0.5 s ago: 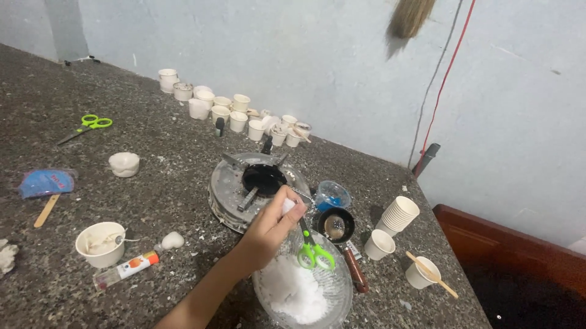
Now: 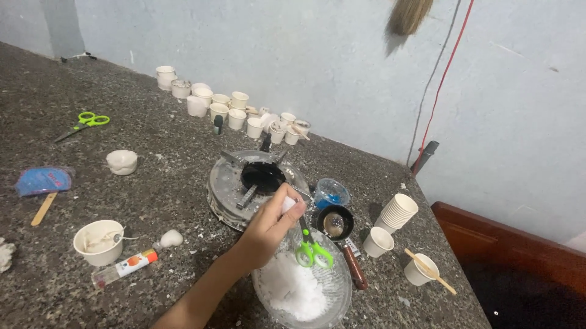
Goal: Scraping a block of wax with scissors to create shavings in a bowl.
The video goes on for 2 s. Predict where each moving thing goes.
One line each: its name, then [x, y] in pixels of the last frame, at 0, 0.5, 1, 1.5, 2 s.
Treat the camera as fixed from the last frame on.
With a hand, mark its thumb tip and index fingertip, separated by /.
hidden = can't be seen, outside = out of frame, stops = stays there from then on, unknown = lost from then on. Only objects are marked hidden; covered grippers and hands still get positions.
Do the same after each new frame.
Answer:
green-handled scissors: [309, 245] [309, 245] [309, 245] [308, 258] [340, 227]
left hand: [302, 206]/[302, 216] [302, 205]/[299, 215] [302, 208]/[301, 218] [306, 205]/[303, 211] [292, 200]/[307, 194]

